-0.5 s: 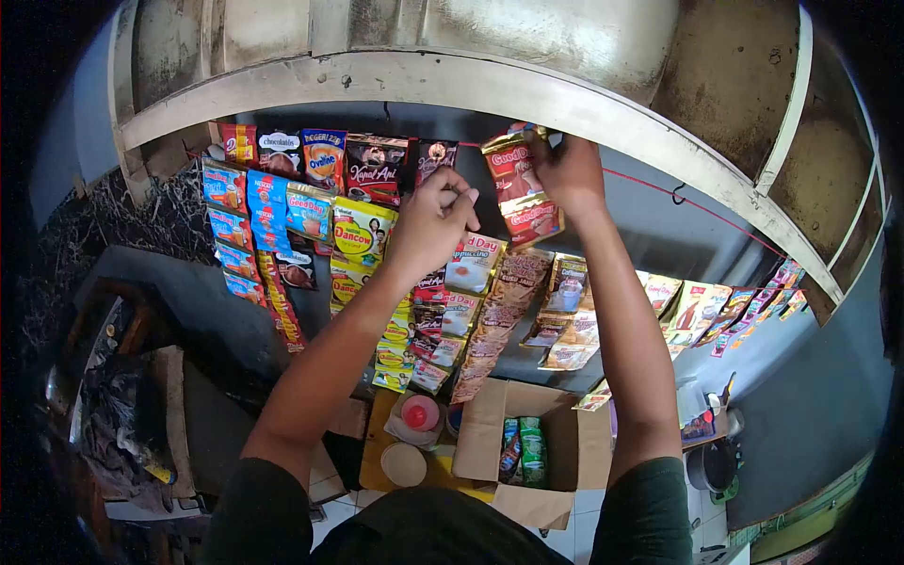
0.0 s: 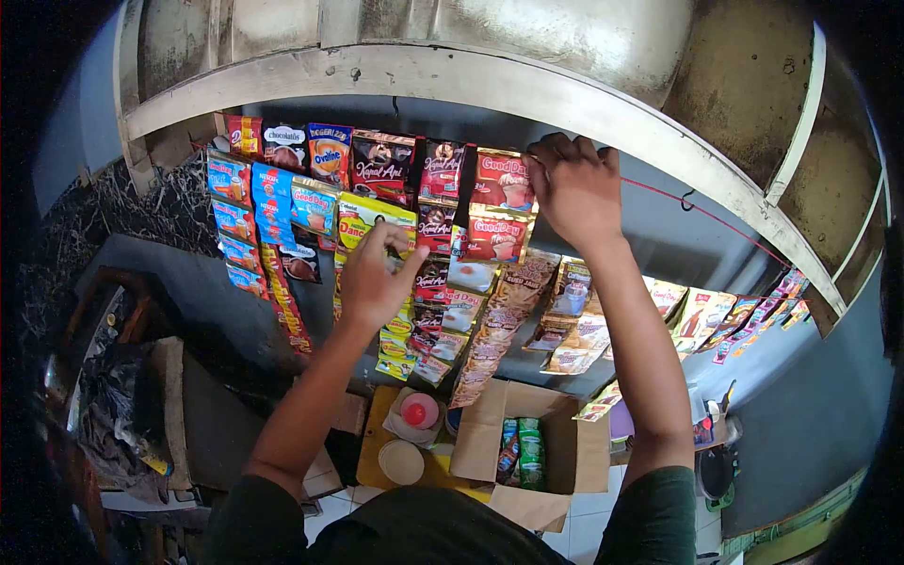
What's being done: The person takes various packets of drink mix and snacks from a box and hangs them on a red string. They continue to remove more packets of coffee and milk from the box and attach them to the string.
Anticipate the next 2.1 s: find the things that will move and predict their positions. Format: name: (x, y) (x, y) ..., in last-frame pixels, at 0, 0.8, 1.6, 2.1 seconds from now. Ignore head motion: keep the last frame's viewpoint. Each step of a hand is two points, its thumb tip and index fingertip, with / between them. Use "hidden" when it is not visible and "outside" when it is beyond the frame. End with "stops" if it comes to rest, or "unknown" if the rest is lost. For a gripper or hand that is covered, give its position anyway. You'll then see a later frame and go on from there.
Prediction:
narrow black and red Kapal Api coffee sachet strip: (436, 233) (430, 186) (460, 183) (461, 176)
left hand: (425, 250)/(406, 244) (424, 221)/(417, 211) (445, 223)/(435, 207) (462, 237)/(460, 219)
right hand: (537, 161)/(542, 152) (465, 159)/(472, 139) (481, 155)/(493, 143) (488, 160)/(503, 145)

